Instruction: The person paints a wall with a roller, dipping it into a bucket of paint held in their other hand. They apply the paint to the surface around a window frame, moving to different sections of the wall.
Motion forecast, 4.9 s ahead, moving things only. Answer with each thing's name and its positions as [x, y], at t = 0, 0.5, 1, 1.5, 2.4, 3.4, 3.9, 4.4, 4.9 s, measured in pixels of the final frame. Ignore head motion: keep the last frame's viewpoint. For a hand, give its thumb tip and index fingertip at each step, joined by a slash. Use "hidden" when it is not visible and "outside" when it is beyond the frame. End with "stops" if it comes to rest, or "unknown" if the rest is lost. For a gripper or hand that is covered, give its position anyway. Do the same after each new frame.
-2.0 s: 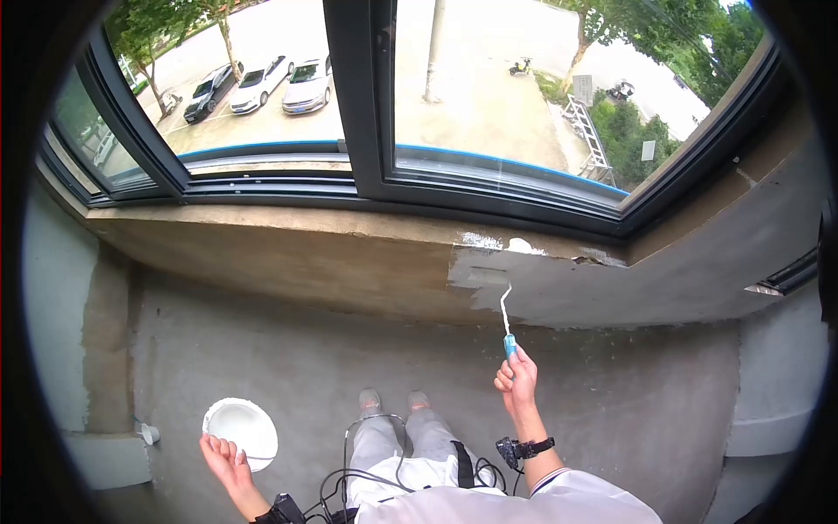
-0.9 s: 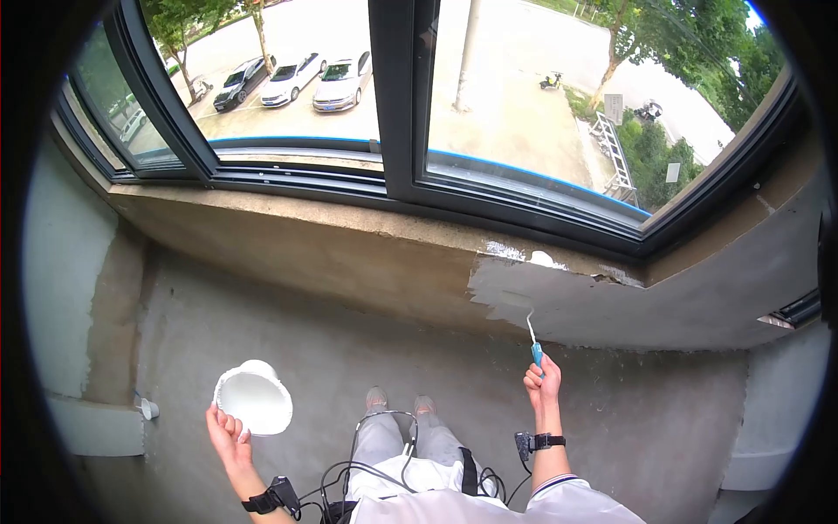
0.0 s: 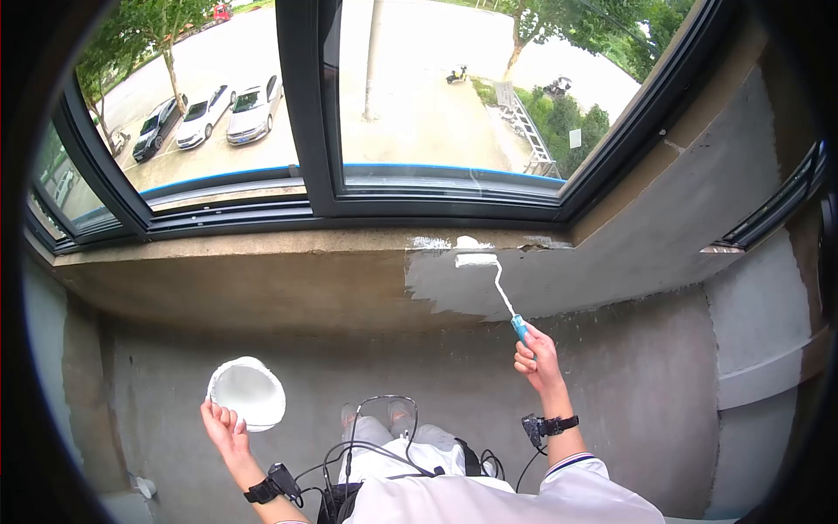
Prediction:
small paint roller with blue handle: [503, 293] [484, 295] [403, 296] [484, 282] [451, 301] [468, 266] [465, 283] [436, 291] [427, 290]
small white paint bucket: [246, 394] [223, 409] [192, 399] [188, 394] [204, 386] [209, 379] [220, 383] [224, 370] [221, 370]
left hand: [203, 399]/[214, 418] [188, 405]/[197, 423] [158, 405]/[167, 421] [161, 393]/[168, 408] [175, 380]/[180, 396] [179, 377]/[184, 392] [187, 377]/[193, 392] stops
right hand: [528, 333]/[517, 321] [498, 342]/[492, 324] [414, 357]/[415, 334] [505, 330]/[500, 327] [459, 349]/[453, 343] [488, 306]/[482, 300] [482, 333]/[476, 319] [451, 342]/[448, 325] [440, 331]/[436, 317]

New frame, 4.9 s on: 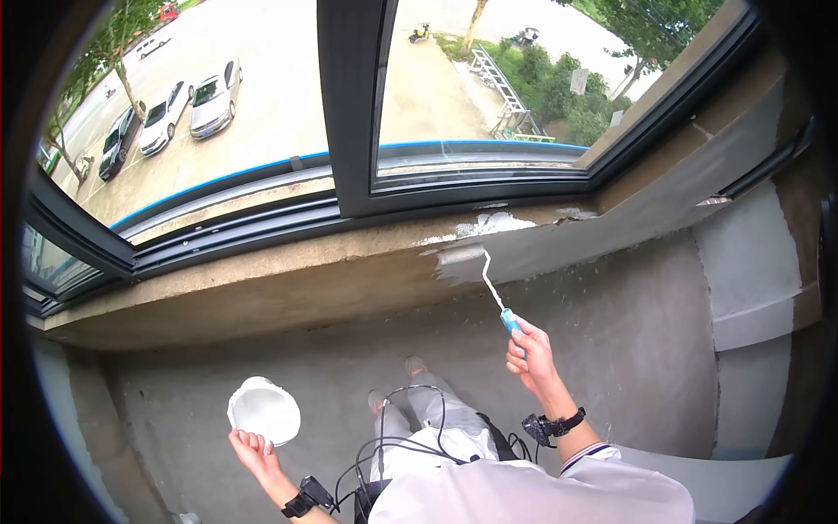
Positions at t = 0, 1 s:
small paint roller with blue handle: [492, 287] [468, 303]
small white paint bucket: [263, 413] [245, 446]
left hand: [231, 426]/[242, 444] [215, 455]/[229, 471]
right hand: [515, 329]/[505, 314] [499, 339]/[490, 331]

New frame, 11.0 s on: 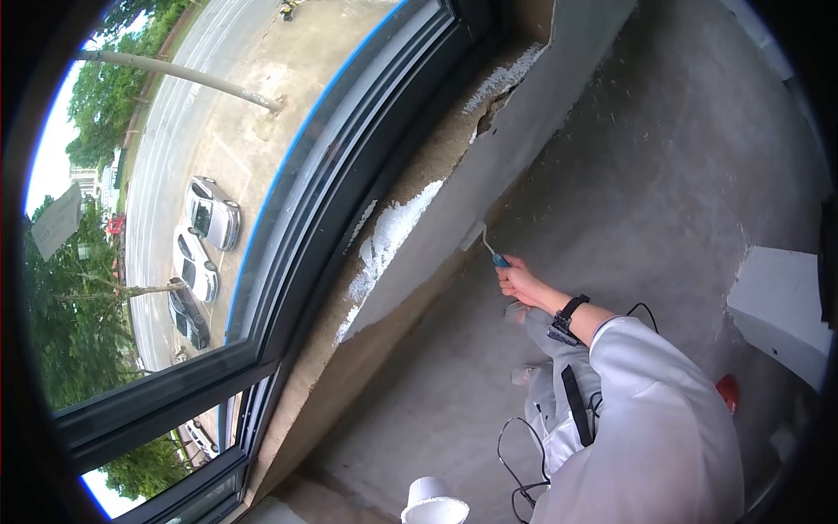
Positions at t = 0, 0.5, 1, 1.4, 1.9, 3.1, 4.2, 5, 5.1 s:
small paint roller with blue handle: hidden hidden [529, 338] [644, 363] [712, 365] [647, 346] [536, 469] [543, 436] [540, 438]
small white paint bucket: hidden hidden [462, 519] [502, 516] [587, 492] [652, 365] [506, 482] [526, 455] [524, 459]

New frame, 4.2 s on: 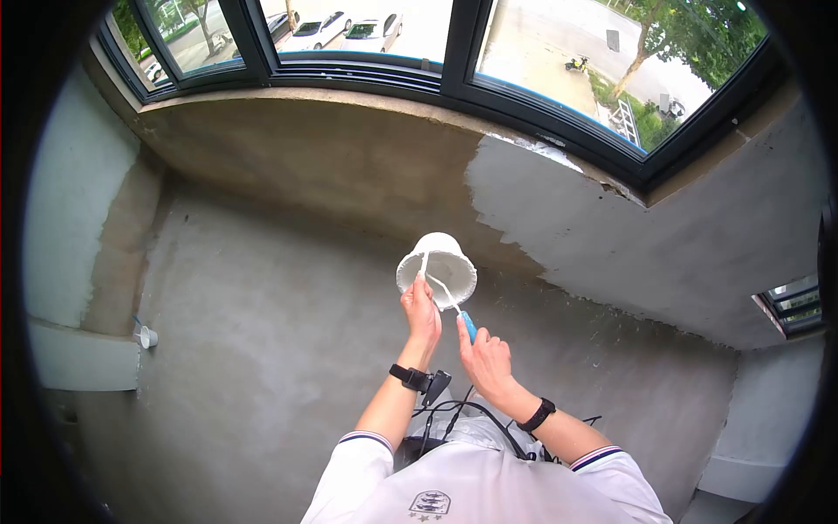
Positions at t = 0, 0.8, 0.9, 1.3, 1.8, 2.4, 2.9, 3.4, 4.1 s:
small paint roller with blue handle: [450, 296] [450, 306] [444, 307] [427, 327] [431, 330] [464, 342] [460, 322] [456, 314] [449, 327]
small white paint bucket: [436, 271] [446, 289] [442, 289] [431, 304] [419, 313] [438, 322] [453, 302] [431, 302] [429, 308]
left hand: [420, 276]/[422, 298] [416, 304]/[415, 324] [417, 306]/[418, 327] [396, 306]/[397, 331] [390, 313]/[394, 336] [420, 316]/[420, 336] [451, 321]/[452, 346] [398, 308]/[406, 330] [410, 305]/[417, 330]
right hand: [476, 346]/[465, 319] [456, 342]/[455, 328] [451, 338]/[450, 323] [451, 348]/[447, 332] [446, 352]/[445, 348] [483, 363]/[483, 358] [473, 353]/[475, 329] [476, 344]/[469, 319] [470, 357]/[474, 349]

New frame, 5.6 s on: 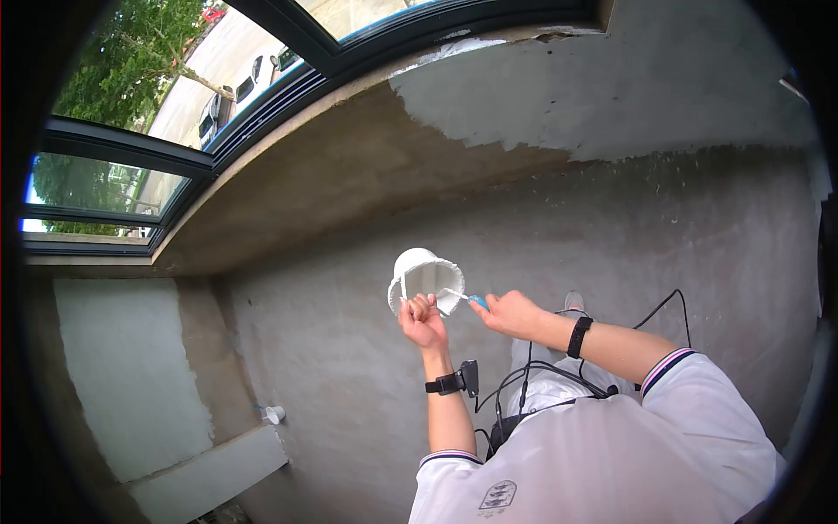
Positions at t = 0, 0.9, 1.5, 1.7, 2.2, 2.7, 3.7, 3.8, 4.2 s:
small paint roller with blue handle: [457, 295] [452, 303] [464, 285] [473, 300] [498, 285] [511, 282] [416, 212] [410, 179] [387, 116]
small white paint bucket: [426, 283] [426, 298] [442, 275] [446, 292] [472, 277] [481, 258] [351, 312] [347, 324] [337, 354]
left hand: [401, 301]/[416, 320] [386, 311]/[399, 332] [404, 298]/[414, 320] [406, 299]/[417, 321] [433, 280]/[443, 301] [435, 275]/[445, 279] [320, 318]/[327, 318] [315, 325]/[321, 327] [306, 366]/[308, 366]
right hand: [493, 313]/[480, 300] [493, 317]/[477, 307] [506, 310]/[485, 296] [515, 313]/[489, 302] [526, 310]/[528, 313] [531, 302]/[542, 317] [454, 237]/[466, 266] [440, 207]/[452, 234] [402, 153]/[412, 171]

